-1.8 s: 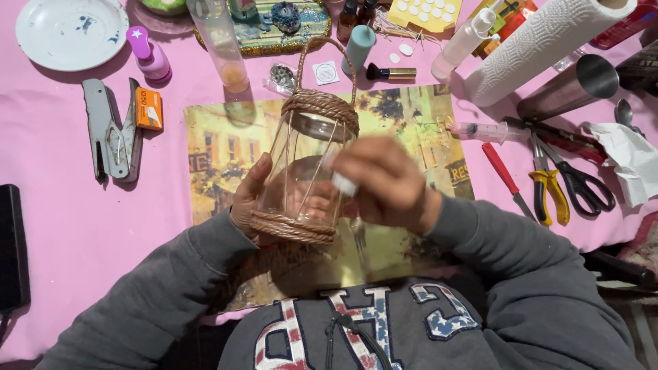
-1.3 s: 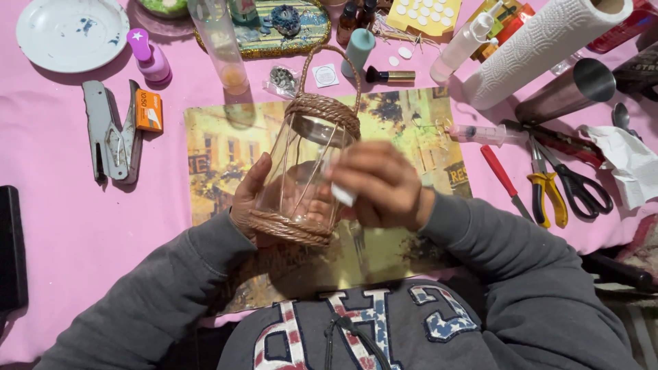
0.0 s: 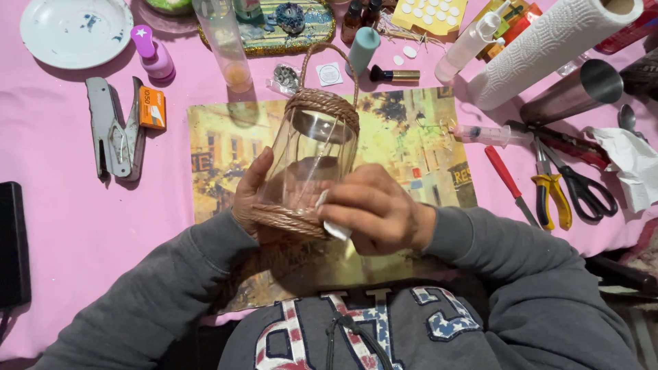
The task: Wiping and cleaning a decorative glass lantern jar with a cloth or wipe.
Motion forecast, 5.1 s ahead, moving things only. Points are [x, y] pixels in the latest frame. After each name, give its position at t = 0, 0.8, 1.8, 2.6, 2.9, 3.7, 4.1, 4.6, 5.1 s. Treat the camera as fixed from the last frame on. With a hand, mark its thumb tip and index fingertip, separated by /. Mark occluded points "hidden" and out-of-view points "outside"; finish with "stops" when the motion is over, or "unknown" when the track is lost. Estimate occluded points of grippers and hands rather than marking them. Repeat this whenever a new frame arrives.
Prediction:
crumpled white wipe: [334, 224] [333, 238] [329, 228] [330, 208] [327, 214] [333, 216] [333, 212] [335, 210] [368, 151]
left hand: [261, 153]/[318, 167] [273, 153]/[320, 154] [291, 159]/[321, 163] [287, 152]/[320, 158] [288, 153]/[318, 158] [294, 153]/[325, 164] [292, 151]/[323, 162] [290, 156]/[321, 164] [283, 162]/[329, 156]
right hand: [341, 218]/[320, 204] [341, 221]/[317, 216] [333, 219]/[317, 210] [328, 207]/[322, 195] [331, 206]/[316, 200] [334, 206]/[324, 207] [337, 201]/[323, 198] [342, 199]/[324, 199] [358, 151]/[356, 140]

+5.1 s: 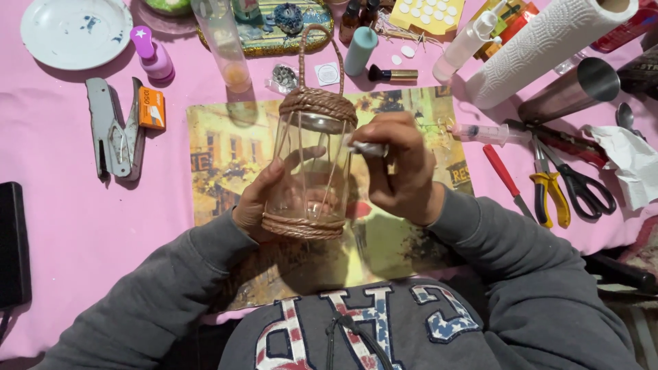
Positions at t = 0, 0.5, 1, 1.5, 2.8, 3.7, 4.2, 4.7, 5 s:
glass lantern jar with rope trim: [311, 164] [305, 160] [302, 156] [304, 155] [306, 157] [310, 174] [314, 181] stops
crumpled white wipe: [367, 148] [327, 194] [329, 214] [331, 205] [356, 159] [337, 192] [365, 174] [340, 218] [393, 112]
left hand: [282, 159]/[328, 154] [272, 155]/[319, 145] [283, 157]/[311, 132] [282, 156]/[312, 138] [277, 149]/[323, 146] [270, 165]/[329, 160] [274, 169]/[333, 165] [274, 165]/[334, 163] [262, 167]/[341, 171]
right hand: [357, 148]/[355, 137] [338, 197]/[332, 187] [331, 199]/[319, 191] [338, 203]/[323, 192] [343, 154]/[348, 146] [345, 185]/[343, 178] [344, 196]/[361, 183] [352, 214]/[354, 205] [400, 90]/[400, 76]

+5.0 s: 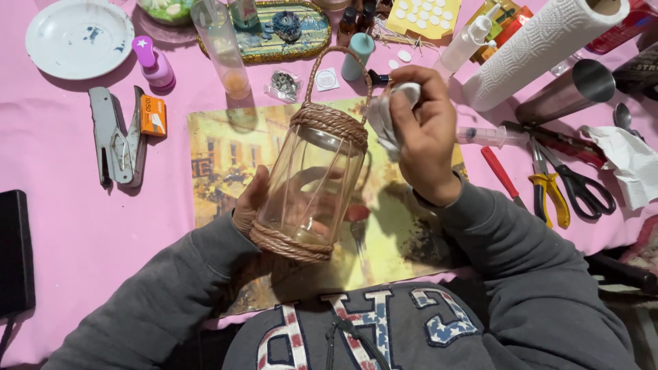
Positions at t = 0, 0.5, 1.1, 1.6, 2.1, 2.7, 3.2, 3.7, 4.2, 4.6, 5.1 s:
glass lantern jar with rope trim: [311, 183] [317, 184] [309, 193] [316, 196] [308, 190] [309, 189] [307, 183] stops
crumpled white wipe: [389, 116] [388, 163] [371, 89] [338, 164] [304, 214] [307, 200] [313, 197] [300, 218] [299, 219] [302, 193] [315, 217]
left hand: [260, 171]/[339, 174] [254, 156]/[343, 178] [273, 173]/[342, 172] [295, 178]/[342, 188] [290, 167]/[317, 173] [294, 161]/[317, 178] [292, 154]/[316, 169] [289, 150]/[308, 165] [290, 149]/[306, 165] [290, 153]/[307, 167] [291, 151]/[312, 169]
right hand: [395, 94]/[394, 81] [358, 105]/[360, 134] [325, 100]/[329, 101] [340, 166]/[325, 165] [314, 215]/[305, 216] [314, 211]/[310, 207] [329, 209]/[299, 210] [322, 212]/[294, 212] [320, 212]/[287, 206] [319, 207]/[288, 205] [321, 209]/[290, 210]

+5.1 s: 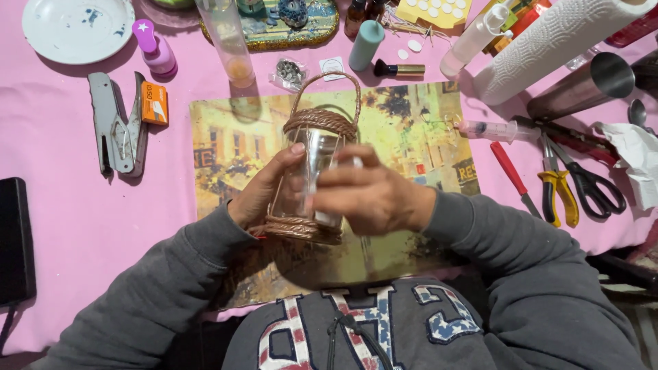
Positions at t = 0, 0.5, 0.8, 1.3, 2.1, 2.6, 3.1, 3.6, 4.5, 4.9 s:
glass lantern jar with rope trim: [313, 176] [312, 177] [310, 175] [310, 175] [314, 187] [317, 190] [317, 191] [320, 196] [320, 191] [316, 188]
crumpled white wipe: [324, 214] [325, 225] [317, 221] [316, 218] [320, 205] [322, 197] [329, 178] [331, 193] [333, 222] [385, 145]
left hand: [298, 144]/[319, 163] [299, 143]/[317, 156] [298, 138]/[317, 153] [293, 139]/[317, 152] [311, 156]/[332, 168] [315, 163]/[327, 171] [318, 162]/[339, 177] [319, 170]/[326, 176] [316, 161]/[334, 173] [308, 163]/[350, 173]
right hand: [330, 205]/[298, 205] [327, 204]/[299, 204] [327, 202]/[296, 204] [336, 200]/[300, 196] [333, 181]/[320, 180] [344, 208]/[322, 205] [339, 181]/[326, 171] [345, 198]/[334, 190] [351, 226]/[353, 215] [383, 123]/[374, 115]

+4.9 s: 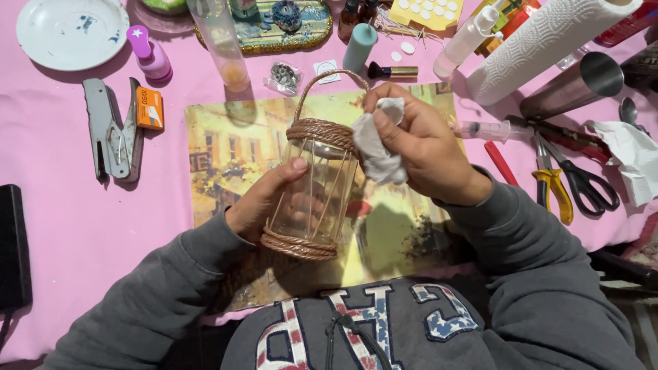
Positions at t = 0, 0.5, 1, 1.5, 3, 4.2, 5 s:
crumpled white wipe: [377, 146] [368, 171] [361, 168] [317, 163] [320, 175] [369, 170] hidden
left hand: [303, 165]/[345, 174] [312, 163]/[339, 174] [320, 159]/[343, 168] [310, 164]/[334, 171] [284, 141]/[319, 163] [291, 150]/[316, 169] [297, 150]/[320, 170]
right hand: [376, 124]/[366, 116] [356, 169]/[355, 165] [345, 177]/[336, 166] [329, 174]/[318, 177] [338, 192]/[316, 191] [336, 165]/[327, 159] [334, 177]/[325, 170]

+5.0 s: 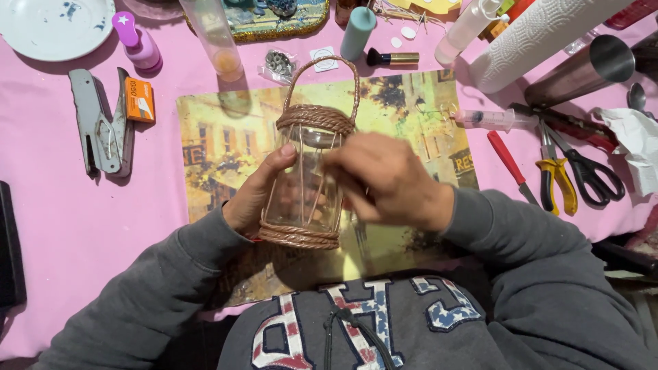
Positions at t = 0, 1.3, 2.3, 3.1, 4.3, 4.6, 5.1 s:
crumpled white wipe: hidden [326, 183] hidden [316, 197] [313, 183] [319, 168] [310, 170]
left hand: [292, 142]/[317, 162] [299, 146]/[337, 161] [289, 144]/[324, 163] [286, 139]/[311, 158] [285, 132]/[306, 149] [288, 139]/[308, 159] [283, 138]/[308, 156]
right hand: [331, 170]/[321, 163] [334, 166]/[323, 155] [317, 188]/[312, 180] [329, 200]/[311, 170] [319, 187]/[306, 178] [322, 173]/[315, 167] [313, 195]/[301, 185]

